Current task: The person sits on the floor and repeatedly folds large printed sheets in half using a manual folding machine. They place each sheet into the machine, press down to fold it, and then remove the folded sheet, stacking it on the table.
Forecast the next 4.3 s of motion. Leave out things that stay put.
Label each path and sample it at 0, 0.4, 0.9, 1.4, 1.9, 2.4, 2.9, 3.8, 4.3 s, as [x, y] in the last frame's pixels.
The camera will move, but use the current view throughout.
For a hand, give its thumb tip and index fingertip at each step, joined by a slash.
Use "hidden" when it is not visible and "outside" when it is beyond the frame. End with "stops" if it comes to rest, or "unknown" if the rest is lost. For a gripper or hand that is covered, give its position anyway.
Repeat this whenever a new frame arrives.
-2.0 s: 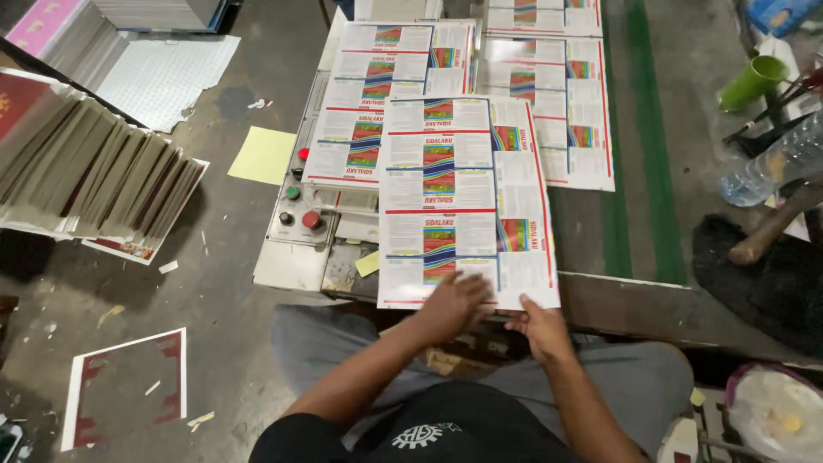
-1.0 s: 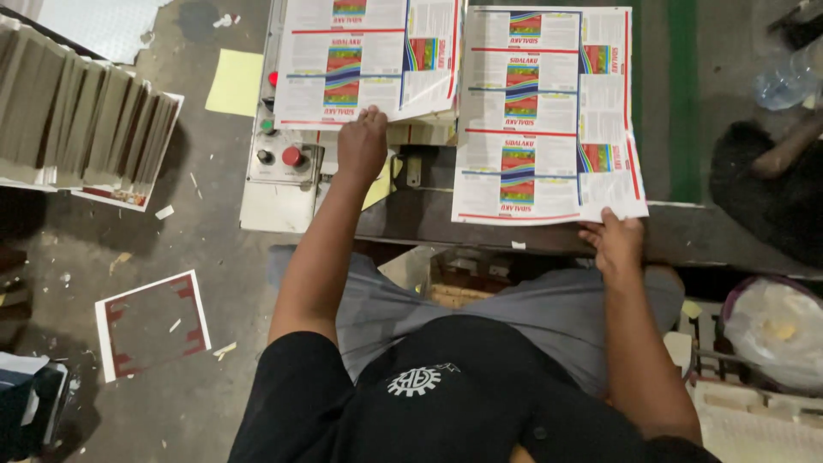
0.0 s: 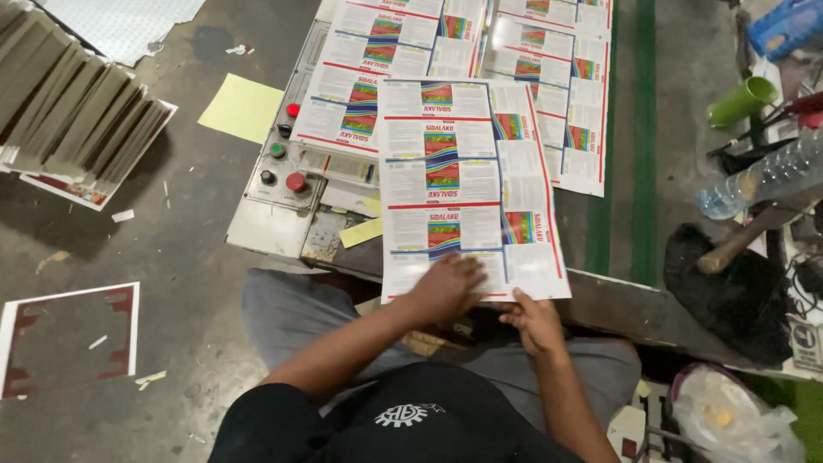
printed label sheet: [469, 189] [532, 208] [540, 199] [547, 147] [551, 100] [551, 100] [551, 100] hidden hidden
printed label sheet: [390, 62] [390, 62] [405, 104] [405, 90] [418, 102] [448, 152] [555, 198] [579, 100] [579, 100]
printed label sheet: hidden hidden hidden hidden hidden [398, 57] [398, 57] [418, 90] [461, 146]
left hand: [480, 299]/[481, 280] [411, 175]/[393, 141] [393, 174]/[395, 164] [386, 167]/[391, 166] [440, 213]/[431, 178] [443, 264]/[451, 247] [424, 192]/[400, 155] [392, 184]/[390, 174] [449, 269]/[457, 255]
right hand: [515, 291]/[510, 282] [587, 318]/[587, 309] [578, 314]/[576, 308] [568, 254]/[565, 247] [510, 300]/[502, 288] [492, 277]/[487, 264] [581, 310]/[582, 299] [546, 257]/[543, 257] [484, 278]/[479, 265]

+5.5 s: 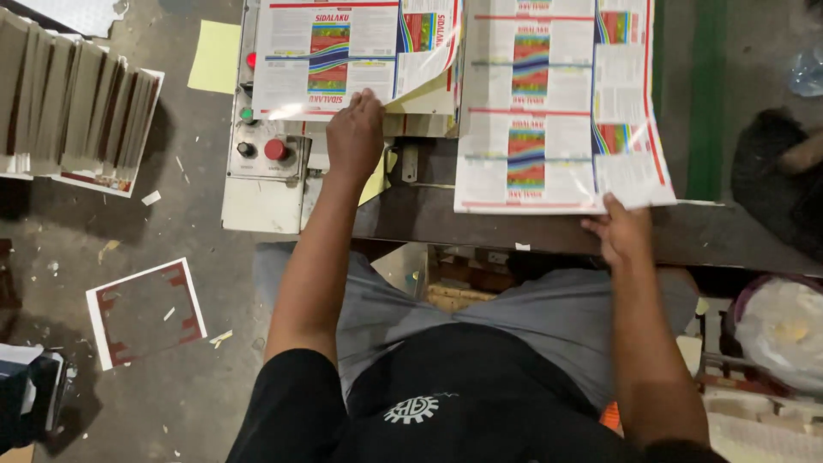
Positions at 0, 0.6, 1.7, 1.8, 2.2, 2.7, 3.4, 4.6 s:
printed label sheet: [559, 96] [553, 5] hidden hidden hidden hidden hidden hidden
printed label sheet: [358, 32] outside [564, 142] [559, 135] [555, 80] [570, 4] [570, 4] hidden
printed label sheet: hidden hidden [364, 68] [364, 67] [359, 55] [434, 77] [565, 119] [550, 69]
printed label sheet: hidden hidden hidden hidden hidden outside outside [380, 48]
left hand: [377, 110]/[374, 103] [377, 99]/[377, 97] [374, 131]/[374, 112] [371, 131]/[371, 119] [369, 126]/[369, 121] [469, 208]/[477, 190] [376, 120]/[366, 87] [360, 134]/[365, 124]
right hand: [606, 196]/[612, 181] [546, 173]/[557, 158] [618, 253]/[617, 245] [611, 244]/[611, 232] [602, 172]/[598, 168] [516, 200]/[509, 182] [625, 231]/[630, 217] [578, 182]/[585, 172]

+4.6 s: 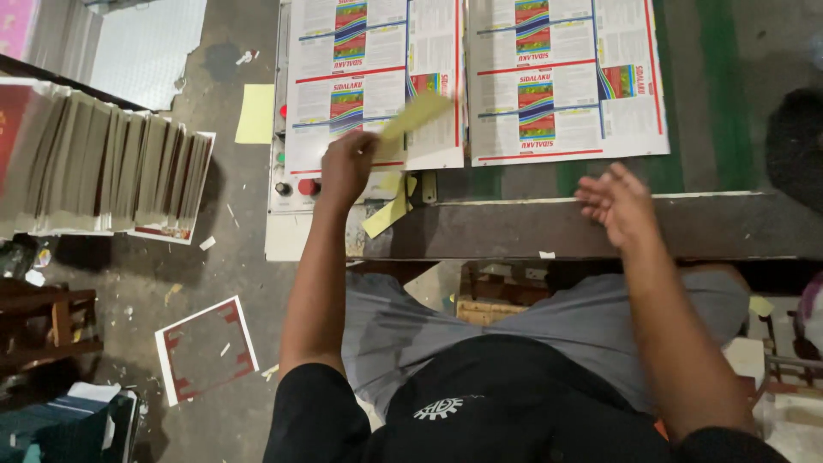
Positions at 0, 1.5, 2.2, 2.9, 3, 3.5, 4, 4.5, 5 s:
printed label sheet: [373, 75] [575, 118] [592, 66] hidden hidden hidden hidden hidden hidden
printed label sheet: hidden [379, 91] [438, 112] [570, 142] [577, 142] [560, 127] [582, 63] [582, 63] hidden
printed label sheet: hidden hidden [336, 63] [336, 63] [355, 65] [369, 76] [418, 106] [489, 140] [586, 139]
left hand: [379, 156]/[383, 146] [385, 175]/[385, 166] [479, 239]/[486, 221] [399, 142]/[393, 117] [392, 139]/[389, 123] [393, 136]/[393, 135] [465, 218]/[465, 205] [471, 185]/[467, 180] [411, 151]/[387, 116]
right hand: [609, 177]/[617, 165] [637, 211]/[637, 200] [545, 234]/[539, 210] [675, 253]/[677, 236] [679, 255]/[679, 241] [641, 222]/[640, 213] [603, 216]/[599, 202] [593, 241]/[582, 237] [663, 260]/[656, 255]

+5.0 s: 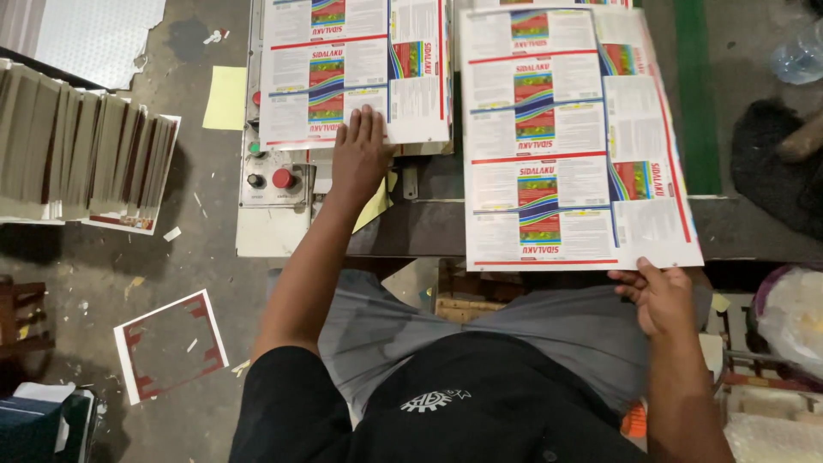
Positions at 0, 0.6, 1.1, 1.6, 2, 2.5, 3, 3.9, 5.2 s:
printed label sheet: [572, 139] [555, 127] outside outside outside outside outside hidden hidden
printed label sheet: [356, 54] [376, 79] [413, 109] [476, 131] [580, 137] [644, 151] [566, 104] outside hidden
printed label sheet: hidden hidden [282, 81] [282, 81] [282, 81] [282, 83] [319, 80] [413, 77] [548, 105]
printed label sheet: hidden hidden hidden hidden hidden hidden hidden outside [358, 60]
left hand: [397, 146]/[373, 109] [393, 157]/[392, 159] [451, 220]/[456, 201] [473, 183]/[469, 161] [446, 131]/[412, 89] [438, 105]/[431, 107] [408, 120]/[406, 120] [454, 202]/[459, 185] [391, 123]/[392, 122]
right hand: [641, 258]/[634, 253] [618, 235]/[614, 229] [573, 228]/[569, 212] [600, 231]/[597, 215] [717, 243]/[725, 214] [782, 243]/[787, 225] [679, 207]/[681, 188] [508, 208]/[507, 185] [606, 207]/[604, 196]

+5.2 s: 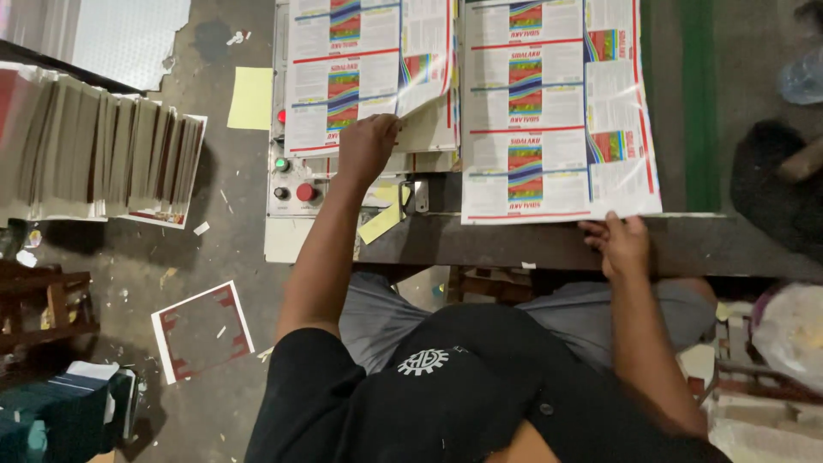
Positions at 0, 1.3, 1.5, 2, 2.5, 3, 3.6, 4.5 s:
printed label sheet: [556, 109] outside outside outside hidden hidden hidden hidden
printed label sheet: [366, 62] [564, 92] [639, 92] [609, 142] [537, 77] [610, 8] [610, 8] hidden
printed label sheet: hidden [373, 59] [373, 59] [393, 61] [383, 65] [382, 51] [500, 108] [564, 71]
printed label sheet: hidden hidden hidden hidden hidden hidden [366, 63] [398, 61]
left hand: [397, 125]/[397, 124] [493, 138]/[487, 122] [488, 141]/[470, 114] [480, 128]/[479, 127] [435, 137]/[427, 143] [382, 130]/[380, 120] [471, 188]/[474, 180] [415, 157]/[415, 153]
right hand: [609, 212]/[607, 201] [758, 186]/[757, 174] outside [802, 229]/[800, 212] [667, 160]/[664, 153] [604, 129]/[607, 125] [571, 207]/[566, 198] [613, 150]/[607, 146]

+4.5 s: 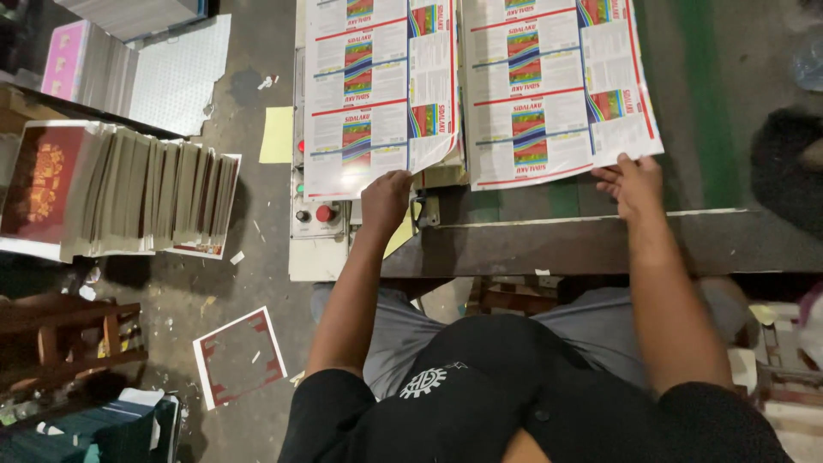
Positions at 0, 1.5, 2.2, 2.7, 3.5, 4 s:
printed label sheet: [379, 93] [572, 143] [570, 63] [570, 63] hidden hidden
printed label sheet: hidden [382, 89] [432, 124] [502, 133] [577, 148] [557, 103]
left hand: [409, 181]/[409, 177] [408, 150]/[405, 155] [489, 226]/[490, 217] [375, 181]/[368, 173] [307, 206]/[296, 208] [409, 183]/[391, 156]
right hand: [622, 155]/[618, 151] [648, 240]/[641, 236] [559, 228]/[558, 215] [604, 211]/[604, 204] [668, 254]/[670, 243] [631, 188]/[630, 182]

